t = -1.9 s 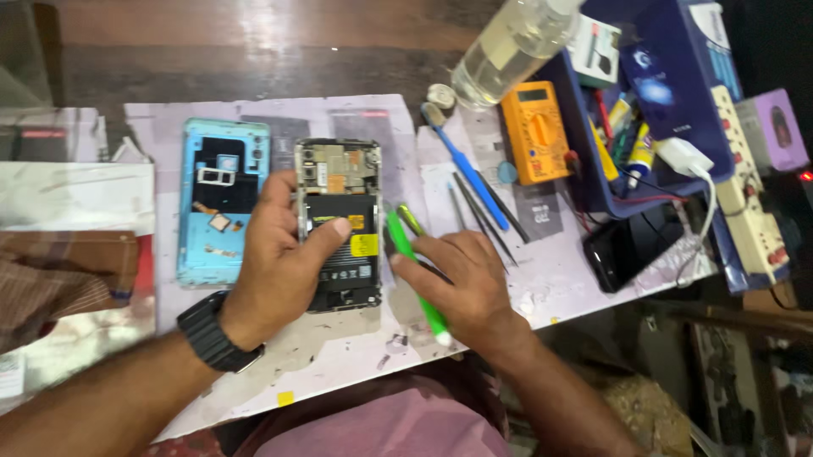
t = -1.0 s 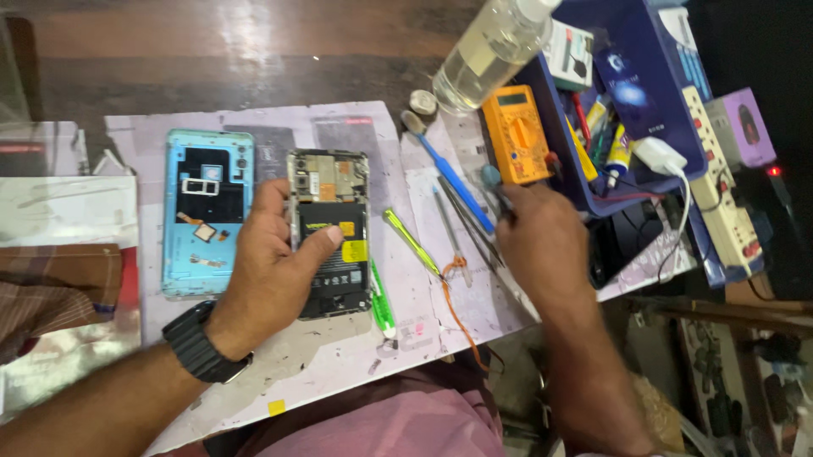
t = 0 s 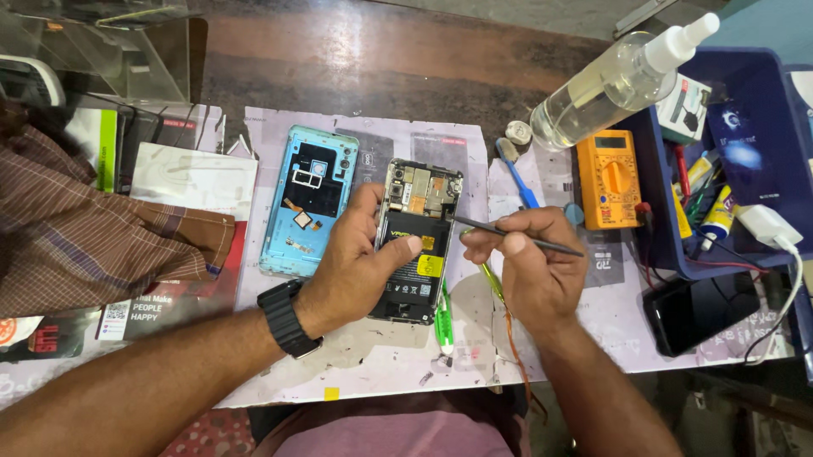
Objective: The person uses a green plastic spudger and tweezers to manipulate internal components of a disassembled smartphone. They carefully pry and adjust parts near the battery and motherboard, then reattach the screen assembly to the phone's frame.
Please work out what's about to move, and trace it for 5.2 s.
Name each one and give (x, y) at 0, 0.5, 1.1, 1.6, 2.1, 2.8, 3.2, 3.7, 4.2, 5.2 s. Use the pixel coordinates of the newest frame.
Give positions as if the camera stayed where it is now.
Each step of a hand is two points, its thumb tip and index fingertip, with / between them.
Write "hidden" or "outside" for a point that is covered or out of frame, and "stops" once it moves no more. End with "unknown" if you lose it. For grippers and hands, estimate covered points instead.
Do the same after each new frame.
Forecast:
black spudger: (518, 237) (511, 228) (500, 232) (496, 241) (487, 252) (496, 224) (499, 215) (500, 211) (498, 211) (496, 232)
left hand: (415, 243)/(409, 199) (419, 243)/(408, 204) (420, 245)/(408, 205) (420, 245)/(405, 205) (423, 246)/(405, 205) (422, 244)/(404, 205) (423, 244)/(406, 206) (422, 246)/(405, 206) (421, 249)/(407, 212) (422, 253)/(406, 218)
right hand: (517, 240)/(509, 228) (507, 230)/(499, 222) (492, 234)/(493, 225) (487, 238)/(489, 232) (473, 245)/(483, 237) (496, 229)/(493, 223) (505, 220)/(494, 213) (508, 220)/(497, 211) (513, 222)/(498, 211) (493, 247)/(495, 234)

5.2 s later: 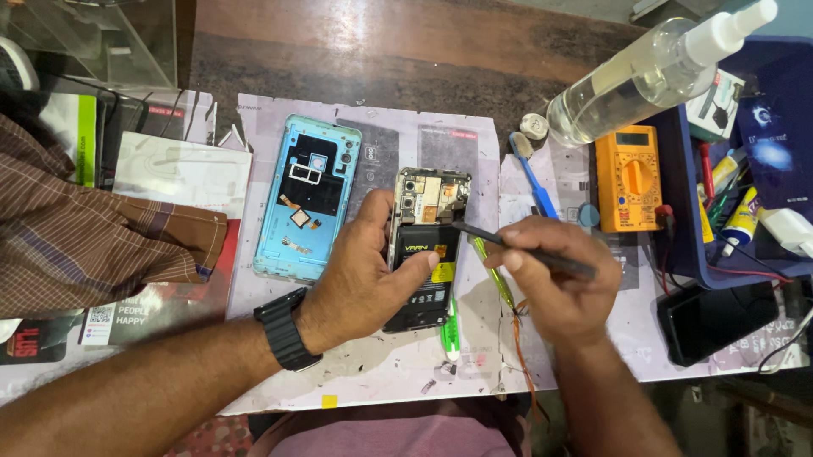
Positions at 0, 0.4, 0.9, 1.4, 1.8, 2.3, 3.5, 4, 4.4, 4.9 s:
opened smartphone with exposed battery: (427, 250) (426, 257) (422, 259) (425, 263) (424, 267) (425, 263) (429, 266) (425, 260) (423, 263) (425, 271)
black spudger: (522, 248) (483, 266) (462, 283) (453, 288) (487, 185) (484, 186) (466, 189) (506, 196) (529, 288) (510, 305)
left hand: (431, 256)/(416, 217) (433, 258)/(413, 223) (428, 258)/(406, 224) (428, 260)/(406, 229) (425, 266)/(424, 212) (429, 263)/(433, 207) (432, 265)/(439, 205) (424, 258)/(428, 208) (431, 250)/(421, 215) (429, 262)/(433, 222)
right hand: (509, 252)/(511, 238) (486, 272)/(482, 264) (457, 276)/(448, 268) (450, 269)/(438, 251) (464, 215)/(461, 190) (468, 215)/(464, 200) (457, 222)/(449, 199) (488, 217)/(493, 214) (505, 286)/(515, 274) (485, 291)/(507, 286)

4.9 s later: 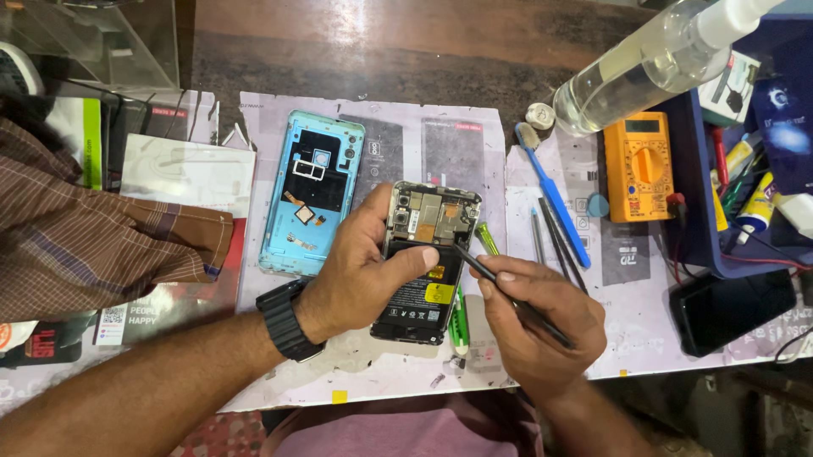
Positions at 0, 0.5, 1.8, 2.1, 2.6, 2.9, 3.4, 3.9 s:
black spudger: (512, 294) (508, 297) (506, 294) (504, 294) (533, 260) (541, 248) (553, 263) (545, 276)
right hand: (487, 281)/(508, 276) (483, 283)/(504, 278) (479, 278)/(505, 273) (474, 276)/(500, 275) (531, 270)/(532, 252) (542, 256)/(539, 242) (520, 264)/(535, 263) (520, 288)/(512, 291)

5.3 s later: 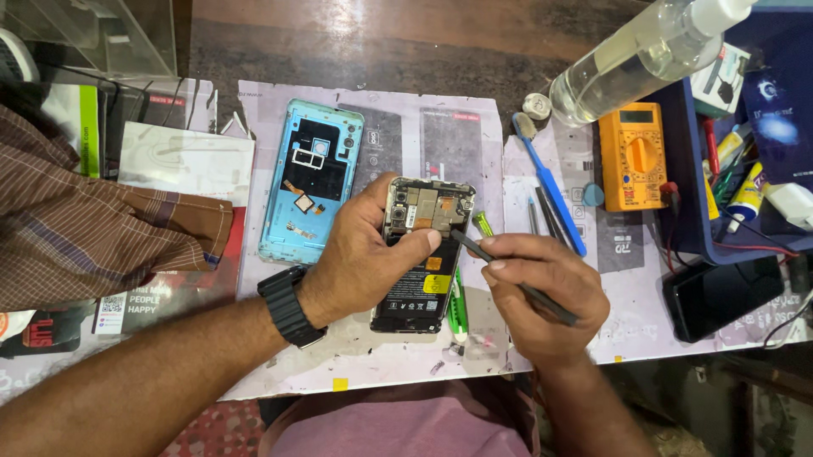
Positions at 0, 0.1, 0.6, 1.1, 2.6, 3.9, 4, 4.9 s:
black spudger: (513, 277) (511, 279) (513, 274) (510, 274) (509, 266) (511, 259) (515, 253) (510, 259)
right hand: (489, 270)/(498, 265) (486, 272)/(499, 267) (487, 263)/(505, 255) (484, 263)/(503, 256) (480, 251)/(495, 251) (488, 251)/(498, 244) (492, 247)/(500, 240) (483, 248)/(493, 244)

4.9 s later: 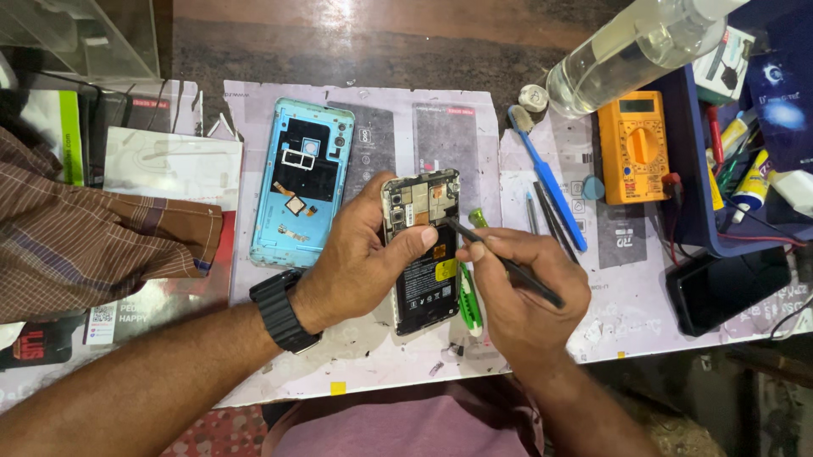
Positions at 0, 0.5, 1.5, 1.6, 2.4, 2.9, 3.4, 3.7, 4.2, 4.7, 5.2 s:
green utility knife: (470, 300) (470, 300) (470, 300) (470, 300) (470, 300) (525, 295) (569, 341) (518, 342) (512, 318) (515, 317) (550, 287)
black spudger: (504, 261) (514, 238) (509, 261) (509, 263) (508, 241) stops
left hand: (435, 232)/(438, 214) (433, 233)/(439, 210) (435, 233)/(433, 209) (435, 233)/(433, 209) (414, 227)/(413, 195) (413, 232)/(411, 197) (418, 235)/(411, 202) (420, 232)/(414, 199) stops
right hand: (479, 248)/(488, 244) (495, 240)/(503, 228) (485, 255)/(498, 246) (484, 257)/(494, 248) (530, 268)/(525, 241) (528, 265)/(500, 231) (520, 287)/(522, 265) (487, 300)/(505, 272) (485, 284)/(495, 265) (486, 283)/(497, 265) (541, 279)/(537, 248)

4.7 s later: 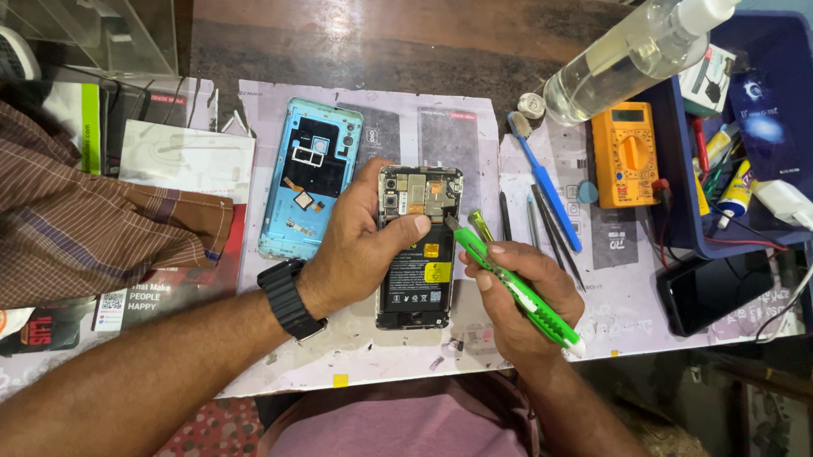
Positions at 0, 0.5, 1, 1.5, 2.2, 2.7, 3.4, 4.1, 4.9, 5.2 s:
green utility knife: (514, 288) (544, 261) (547, 262) (548, 262) (549, 262) (547, 262) (517, 296) (500, 294) stops
right hand: (484, 273)/(495, 254) (536, 268)/(532, 240) (537, 272)/(539, 240) (532, 272)/(538, 242) (534, 273)/(536, 240) (536, 273)/(534, 240) (491, 287)/(498, 270) (481, 279)/(492, 262) stops

